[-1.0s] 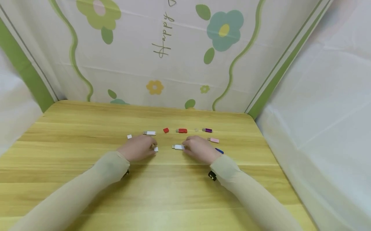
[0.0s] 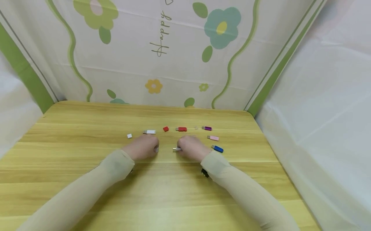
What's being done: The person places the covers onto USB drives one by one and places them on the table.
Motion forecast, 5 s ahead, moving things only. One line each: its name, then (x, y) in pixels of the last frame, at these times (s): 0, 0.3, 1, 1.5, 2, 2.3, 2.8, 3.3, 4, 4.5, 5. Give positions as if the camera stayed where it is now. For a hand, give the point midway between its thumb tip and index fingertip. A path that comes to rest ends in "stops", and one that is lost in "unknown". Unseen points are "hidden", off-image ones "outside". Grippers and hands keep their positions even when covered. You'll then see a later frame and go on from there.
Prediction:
large white USB drive: (180, 150) (180, 152) (178, 166) (177, 171) (175, 173) (173, 173) (172, 176) (169, 177) (168, 172) (168, 162) (168, 161)
white USB cap: (157, 150) (157, 154) (164, 166) (166, 171) (168, 174) (167, 174) (166, 176) (165, 177) (162, 172) (161, 162) (161, 161)
left hand: (153, 152) (156, 157) (165, 169) (166, 174) (168, 176) (168, 177) (168, 180) (166, 182) (163, 177) (161, 168) (160, 165)
right hand: (179, 153) (179, 156) (177, 168) (176, 172) (177, 172) (177, 171) (176, 173) (174, 174) (169, 174) (166, 166) (165, 163)

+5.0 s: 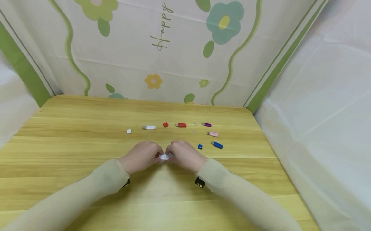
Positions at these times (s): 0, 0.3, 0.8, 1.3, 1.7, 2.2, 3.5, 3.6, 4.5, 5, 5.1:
slim white USB drive: (150, 128) (150, 128) (150, 128) (150, 128) (150, 128) (150, 128) (154, 128) (157, 128) (179, 158) (178, 168) (178, 168)
white USB cap: (129, 131) (129, 131) (129, 131) (129, 131) (129, 131) (129, 131) (131, 131) (132, 131) (152, 155) (161, 166) (162, 167)
left hand: (161, 161) (161, 160) (161, 160) (160, 159) (144, 140) (125, 130) (130, 133) (131, 134) (151, 159) (160, 168) (161, 169)
right hand: (165, 159) (166, 159) (166, 160) (166, 161) (166, 144) (158, 127) (153, 130) (156, 131) (177, 162) (176, 171) (176, 171)

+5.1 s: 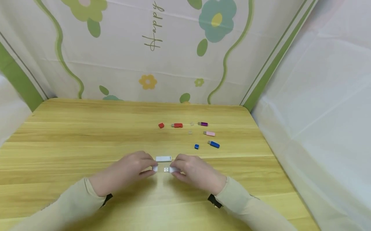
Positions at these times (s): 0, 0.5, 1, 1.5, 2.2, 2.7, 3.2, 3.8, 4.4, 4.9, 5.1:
slim white USB drive: (172, 169) (172, 170) (172, 170) (171, 170) (171, 168) (170, 168) (170, 169) (170, 168) (171, 163) (170, 151) (168, 149)
white USB cap: (155, 169) (158, 170) (160, 171) (162, 170) (163, 168) (163, 169) (164, 169) (164, 168) (165, 164) (164, 151) (163, 149)
left hand: (155, 171) (158, 173) (161, 174) (161, 174) (162, 171) (162, 173) (162, 173) (162, 173) (162, 166) (163, 155) (163, 153)
right hand: (171, 173) (170, 174) (170, 174) (169, 173) (169, 171) (168, 171) (169, 171) (168, 171) (169, 165) (167, 154) (166, 151)

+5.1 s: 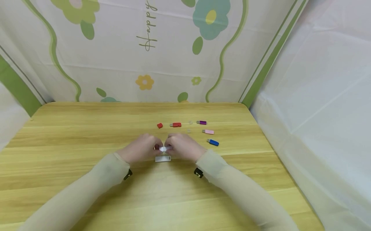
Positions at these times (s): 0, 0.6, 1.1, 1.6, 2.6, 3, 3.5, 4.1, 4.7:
left hand: (161, 153) (159, 150) (158, 151) (158, 152) (156, 152) (157, 152) (155, 153) (160, 125) (161, 128)
right hand: (164, 151) (162, 149) (161, 150) (161, 149) (161, 150) (161, 151) (165, 143) (174, 127) (173, 128)

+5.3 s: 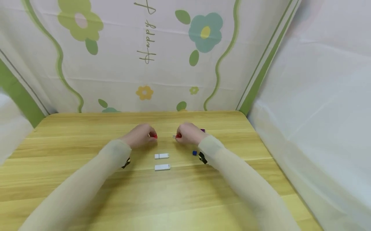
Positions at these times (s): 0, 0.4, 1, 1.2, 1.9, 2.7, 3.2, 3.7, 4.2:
red USB drive: (179, 136) (184, 151) (184, 169) (181, 172) (174, 178) (172, 179) (171, 179) stops
red USB cap: (155, 137) (149, 154) (157, 175) (157, 176) (160, 178) (163, 180) (162, 180) (163, 179) (164, 177)
left hand: (155, 142) (149, 159) (157, 179) (157, 181) (161, 184) (165, 183) (166, 183) (166, 183) (166, 180)
right hand: (177, 141) (182, 155) (182, 174) (179, 177) (172, 184) (169, 185) (168, 185) (168, 185) (167, 180)

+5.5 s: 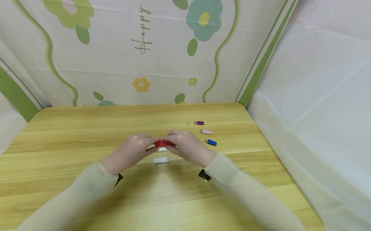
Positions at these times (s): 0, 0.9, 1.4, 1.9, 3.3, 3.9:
red USB drive: (166, 143) (163, 135) (161, 137) (161, 137) (161, 139) hidden
left hand: (158, 149) (157, 140) (156, 141) (156, 141) (153, 141) (176, 141)
right hand: (163, 146) (161, 140) (160, 141) (160, 141) (162, 137) (192, 131)

